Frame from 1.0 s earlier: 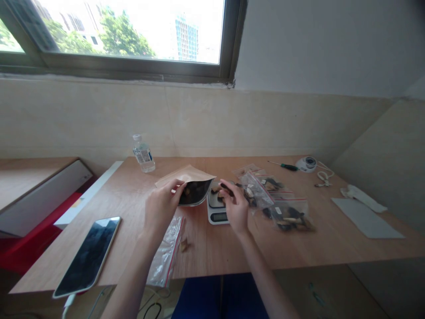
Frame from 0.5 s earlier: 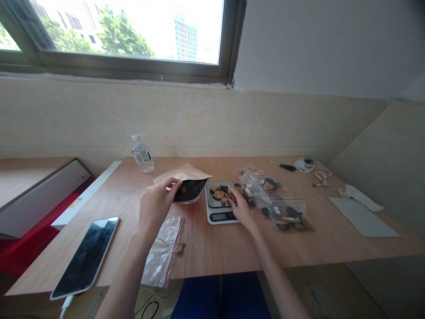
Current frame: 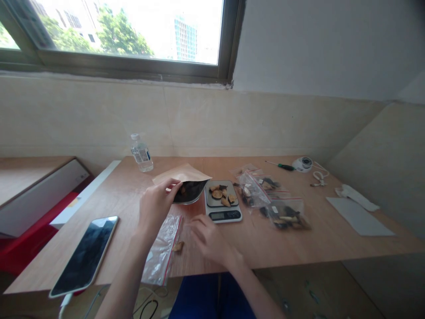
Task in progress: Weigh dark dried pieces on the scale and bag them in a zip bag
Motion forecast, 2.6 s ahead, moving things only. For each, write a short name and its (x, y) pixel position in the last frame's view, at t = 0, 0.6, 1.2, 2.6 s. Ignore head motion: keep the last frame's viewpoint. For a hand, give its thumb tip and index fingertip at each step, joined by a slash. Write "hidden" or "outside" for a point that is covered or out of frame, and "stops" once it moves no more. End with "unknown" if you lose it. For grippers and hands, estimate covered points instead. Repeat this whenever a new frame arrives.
tan dried slice: (179, 246) (176, 252) (216, 195) hidden
left hand: (180, 184)/(180, 185) (179, 186)/(180, 187) (177, 187)/(178, 188) (183, 199)/(185, 197)
right hand: (196, 232)/(188, 228) (175, 257)/(175, 248) (218, 202)/(213, 194) (184, 207)/(175, 207)

